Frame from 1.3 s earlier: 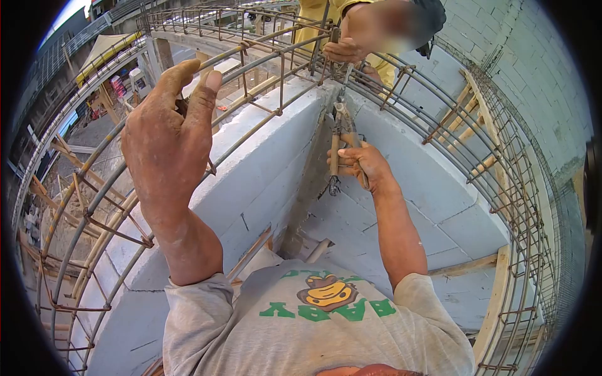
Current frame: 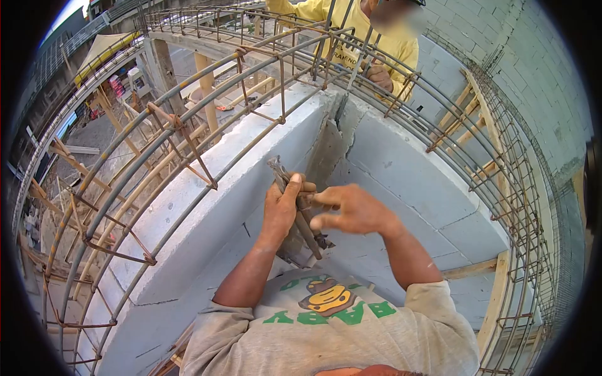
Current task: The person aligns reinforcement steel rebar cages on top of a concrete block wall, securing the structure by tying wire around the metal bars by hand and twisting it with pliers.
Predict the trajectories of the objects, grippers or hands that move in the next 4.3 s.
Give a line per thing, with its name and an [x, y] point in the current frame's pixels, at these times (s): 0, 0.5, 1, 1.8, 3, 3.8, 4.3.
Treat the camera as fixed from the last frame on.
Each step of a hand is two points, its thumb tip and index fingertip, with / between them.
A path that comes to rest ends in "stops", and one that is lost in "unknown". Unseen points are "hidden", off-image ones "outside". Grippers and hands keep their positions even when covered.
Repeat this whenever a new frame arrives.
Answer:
metal pliers with brown handles: [293, 202] [286, 232] [282, 232] [298, 236] [370, 210] hidden [529, 347]
short piece of tie wire: hidden hidden hidden [366, 188] hidden hidden [399, 205]
left hand: [300, 177]/[305, 178] [296, 214]/[296, 218] [292, 217]/[293, 221] [315, 222]/[313, 226] [397, 204]/[386, 202] [419, 201]/[413, 209] [407, 192]/[400, 201]
right hand: [320, 215]/[315, 200] [335, 83]/[336, 83] [335, 79]/[339, 78] [363, 192]/[365, 194] [364, 228]/[373, 204] unknown

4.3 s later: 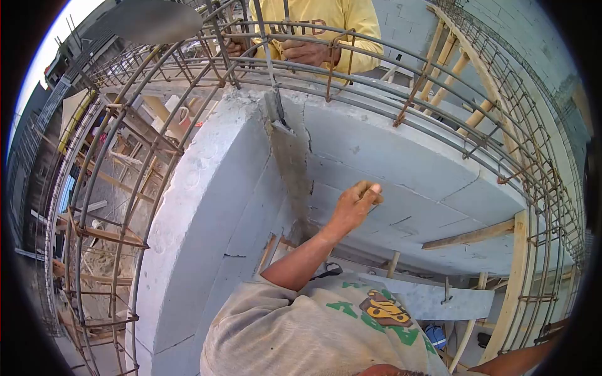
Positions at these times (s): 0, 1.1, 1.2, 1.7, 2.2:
metal pliers with brown handles: hidden [533, 308] [533, 310] [521, 332] hidden
short piece of tie wire: [375, 200] [312, 198] [308, 199] [282, 214] [240, 256]
left hand: [379, 185]/[377, 192] [309, 189]/[315, 195] [304, 191]/[310, 196] [274, 206]/[283, 209] [224, 243]/[234, 244]

